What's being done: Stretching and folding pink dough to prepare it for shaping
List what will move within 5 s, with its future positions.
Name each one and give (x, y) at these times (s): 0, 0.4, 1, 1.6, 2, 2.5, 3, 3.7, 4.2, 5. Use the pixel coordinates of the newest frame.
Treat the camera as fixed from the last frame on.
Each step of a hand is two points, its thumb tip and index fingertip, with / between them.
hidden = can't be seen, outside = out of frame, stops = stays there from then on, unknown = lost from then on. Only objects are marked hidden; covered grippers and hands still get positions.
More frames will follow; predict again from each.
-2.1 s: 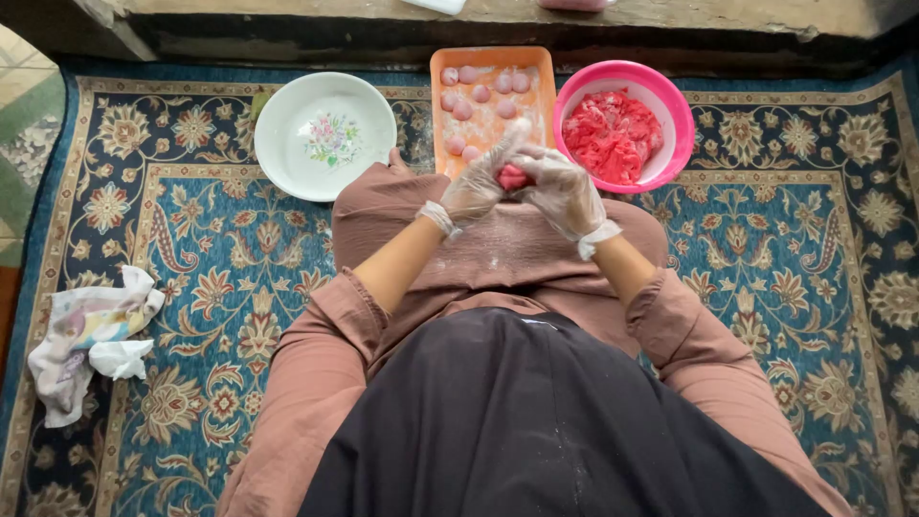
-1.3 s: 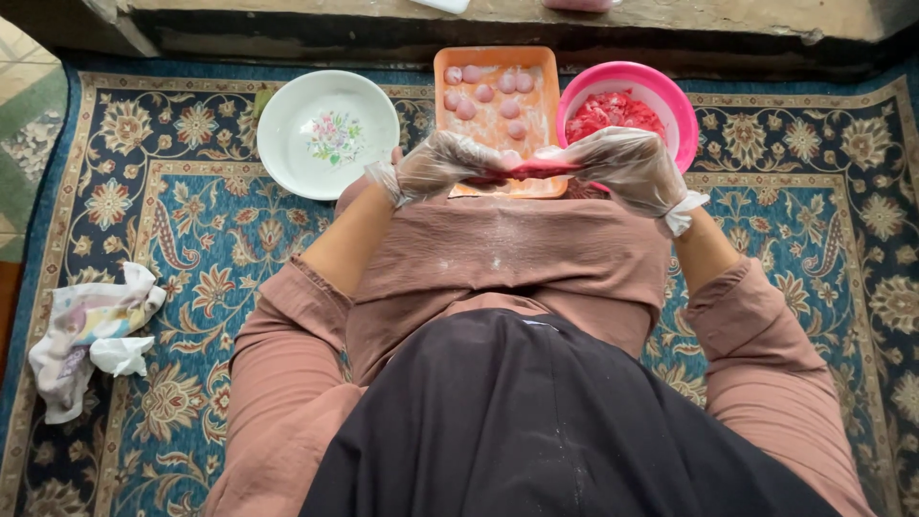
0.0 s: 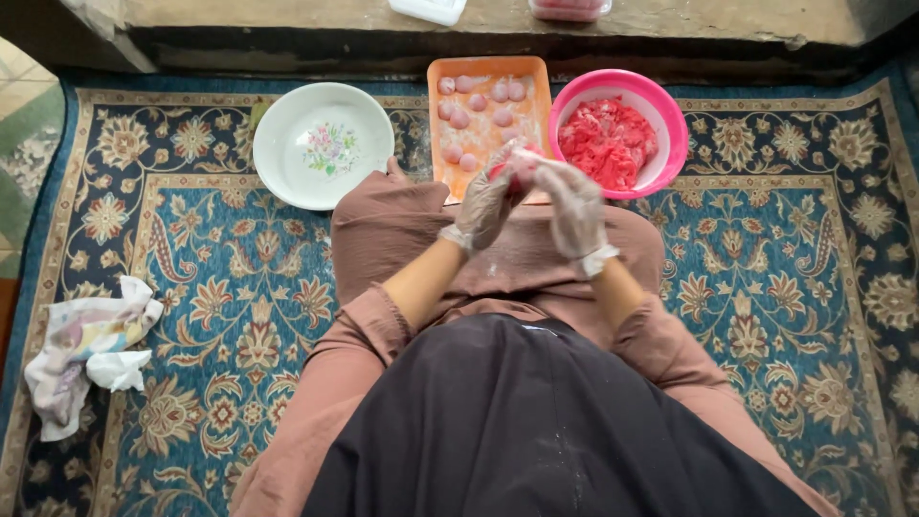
piece of pink dough: (517, 168) (516, 176) (522, 183) (513, 175) (510, 187) (513, 197) (512, 189) (509, 195) (496, 194) (514, 197)
left hand: (519, 159)/(515, 139) (535, 175)/(525, 132) (513, 179)/(508, 174) (509, 161)/(512, 164) (525, 190)/(508, 141) (514, 197)/(508, 149) (508, 164)/(517, 158) (506, 173)/(510, 156) (514, 191)/(516, 172) (529, 216)/(522, 204)
right hand: (539, 168)/(534, 150) (504, 191)/(512, 152) (541, 187)/(545, 161) (500, 197)/(512, 164) (524, 182)/(536, 145) (508, 209)/(510, 183) (512, 192)/(519, 207) (515, 197)/(524, 184) (504, 225)/(492, 229) (498, 215)/(499, 190)

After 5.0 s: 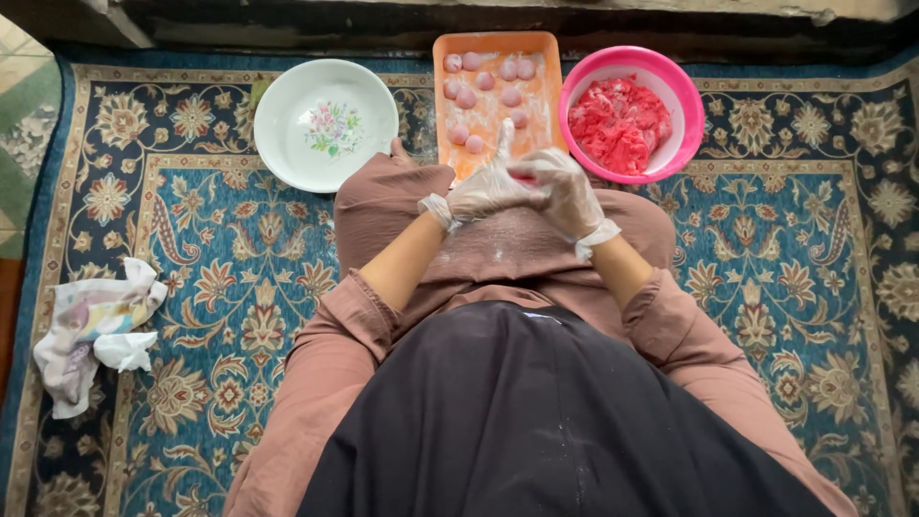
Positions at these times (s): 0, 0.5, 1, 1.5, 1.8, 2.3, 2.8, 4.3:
piece of pink dough: (524, 178) (525, 182) (531, 168) (525, 144) (510, 144) (527, 175) (524, 172) (527, 183)
left hand: (540, 198)/(533, 185) (521, 199)/(529, 178) (505, 153)/(507, 150) (506, 138)/(528, 128) (534, 144)/(520, 121) (536, 156)/(525, 142) (524, 163)/(524, 155) (545, 183)/(533, 167)
right hand: (508, 196)/(509, 170) (527, 185)/(538, 170) (561, 154)/(568, 144) (564, 158)/(560, 120) (529, 171)/(526, 155) (502, 194)/(510, 161) (542, 173)/(553, 155) (512, 195)/(521, 162)

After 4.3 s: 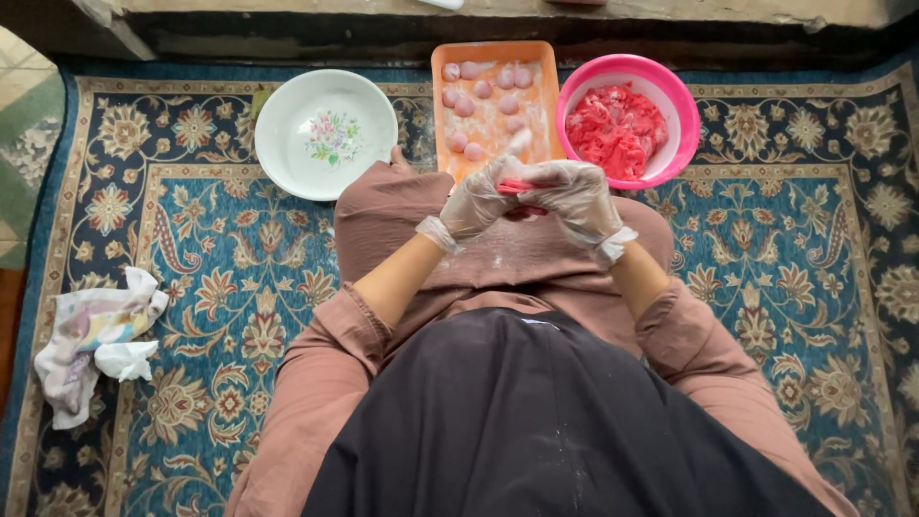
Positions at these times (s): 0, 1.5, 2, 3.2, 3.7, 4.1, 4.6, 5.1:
piece of pink dough: (523, 191) (502, 160) (521, 173) (528, 147) (512, 167) (525, 182) stops
left hand: (540, 191)/(529, 176) (525, 156)/(516, 138) (511, 169)/(511, 133) (492, 145)/(520, 132) (529, 178)/(521, 137) (532, 186)/(534, 145) (529, 159)/(531, 135) (523, 190)/(517, 130)
right hand: (508, 203)/(517, 170) (513, 184)/(507, 161) (502, 191)/(521, 154) (536, 170)/(563, 120) (514, 179)/(540, 127) (511, 198)/(517, 173) (528, 180)/(523, 177) (512, 197)/(529, 149)

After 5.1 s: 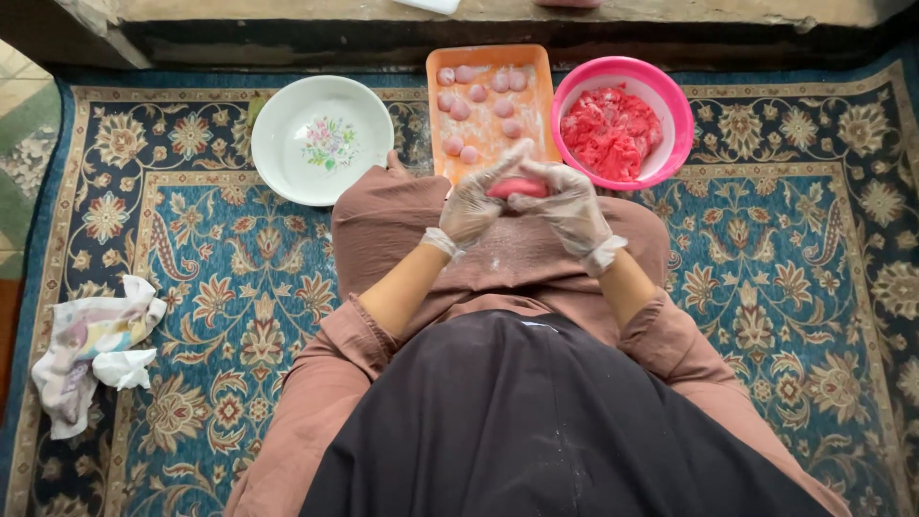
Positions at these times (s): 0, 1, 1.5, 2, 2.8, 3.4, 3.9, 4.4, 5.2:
piece of pink dough: (518, 187) (524, 148) (503, 160) (514, 180) (536, 159) (526, 147) (500, 164) (508, 178) (527, 169)
left hand: (518, 197)/(511, 138) (464, 148)/(497, 148) (525, 160)/(508, 134) (509, 172)/(504, 154) (475, 148)/(475, 152) (481, 155)/(491, 133) (491, 148)/(498, 139) (512, 162)/(507, 164) (454, 141)/(481, 149)
right hand: (507, 204)/(523, 156) (576, 140)/(565, 126) (507, 190)/(511, 161) (494, 192)/(511, 157) (582, 149)/(588, 138) (543, 157)/(557, 129) (502, 184)/(521, 147) (506, 185)/(515, 158) (575, 171)/(581, 157)

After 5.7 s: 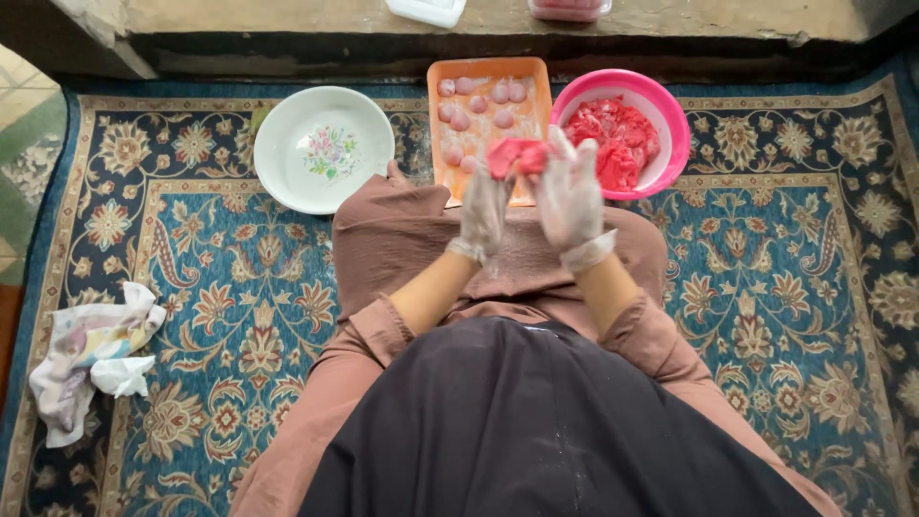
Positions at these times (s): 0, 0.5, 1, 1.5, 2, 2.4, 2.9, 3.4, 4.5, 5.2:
piece of pink dough: (518, 157) (505, 167) (517, 178) (532, 177) (535, 133) (521, 145) (518, 174) (519, 174) (505, 161) (514, 174)
left hand: (481, 135)/(500, 147) (511, 168)/(504, 147) (505, 186)/(509, 175) (488, 164)/(485, 169) (463, 144)/(484, 139) (543, 162)/(512, 125) (526, 170)/(513, 154) (484, 159)/(483, 169) (531, 164)/(508, 165) (505, 169)/(499, 169)
right hand: (551, 187)/(536, 157) (515, 174)/(544, 130) (512, 189)/(525, 165) (566, 189)/(564, 169) (603, 118)/(592, 131) (541, 171)/(527, 144) (501, 201)/(524, 144) (548, 183)/(553, 162) (537, 170)/(540, 134) (533, 188)/(543, 167)

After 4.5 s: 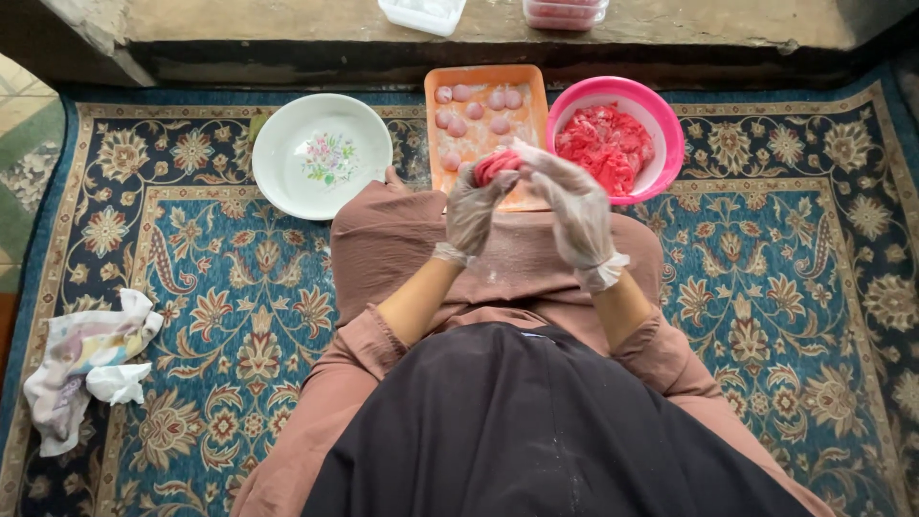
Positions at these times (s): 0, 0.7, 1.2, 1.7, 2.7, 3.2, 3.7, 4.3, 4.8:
piece of pink dough: (500, 168) (509, 180) (516, 168) (508, 151) (514, 195) (521, 211) (519, 194) (515, 160) (506, 175)
left hand: (525, 171)/(503, 171) (500, 176)/(494, 176) (443, 147)/(456, 154) (450, 154)/(466, 138) (503, 199)/(506, 168) (501, 215)/(506, 210) (494, 203)/(473, 200) (523, 175)/(505, 152) (511, 169)/(500, 168)
right hand: (531, 177)/(534, 141) (528, 194)/(538, 174) (573, 170)/(582, 159) (533, 164)/(542, 154) (505, 201)/(511, 179) (564, 224)/(555, 211) (568, 200)/(573, 188) (550, 174)/(535, 145) (520, 201)/(532, 178)

